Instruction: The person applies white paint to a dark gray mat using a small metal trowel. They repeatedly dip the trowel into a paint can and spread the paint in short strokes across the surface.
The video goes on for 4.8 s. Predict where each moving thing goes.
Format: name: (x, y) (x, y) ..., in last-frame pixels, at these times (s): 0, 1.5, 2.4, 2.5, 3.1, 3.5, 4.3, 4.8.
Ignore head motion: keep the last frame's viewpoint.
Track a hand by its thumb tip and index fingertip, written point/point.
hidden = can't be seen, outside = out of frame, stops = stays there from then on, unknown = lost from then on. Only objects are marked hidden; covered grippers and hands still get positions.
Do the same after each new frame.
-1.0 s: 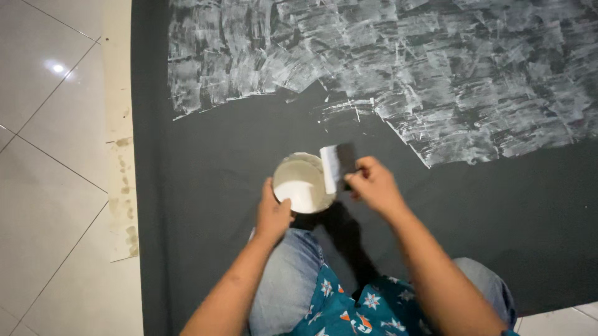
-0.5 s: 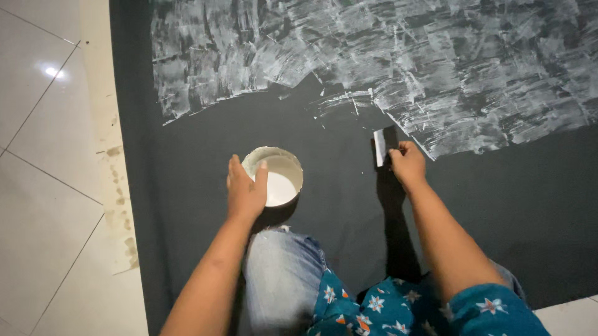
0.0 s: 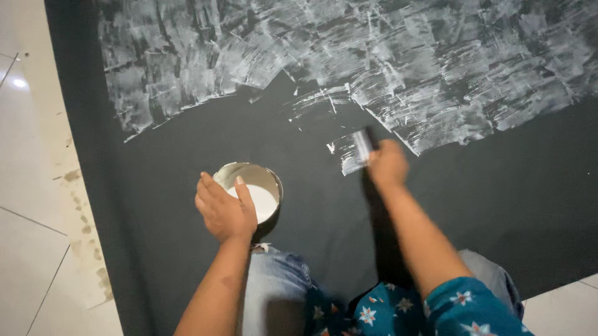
round can of white paint: (249, 193) (247, 193) (244, 189) (245, 191) (197, 199) (187, 203) (186, 204) (186, 199)
small metal trowel with black grip: (365, 143) (354, 157) (239, 183) (241, 173) (316, 152) (265, 183) (385, 141) (169, 185)
left hand: (240, 180)/(201, 173) (237, 186)/(200, 176) (229, 191)/(204, 177) (229, 193)/(205, 177) (162, 208)/(152, 189) (154, 210)/(139, 198) (155, 206)/(140, 195) (158, 202)/(144, 193)
right hand: (376, 153)/(380, 148) (363, 169)/(368, 159) (256, 187)/(258, 182) (260, 184)/(263, 173) (321, 158)/(329, 155) (275, 191)/(280, 182) (387, 149)/(398, 147) (198, 185)/(196, 176)

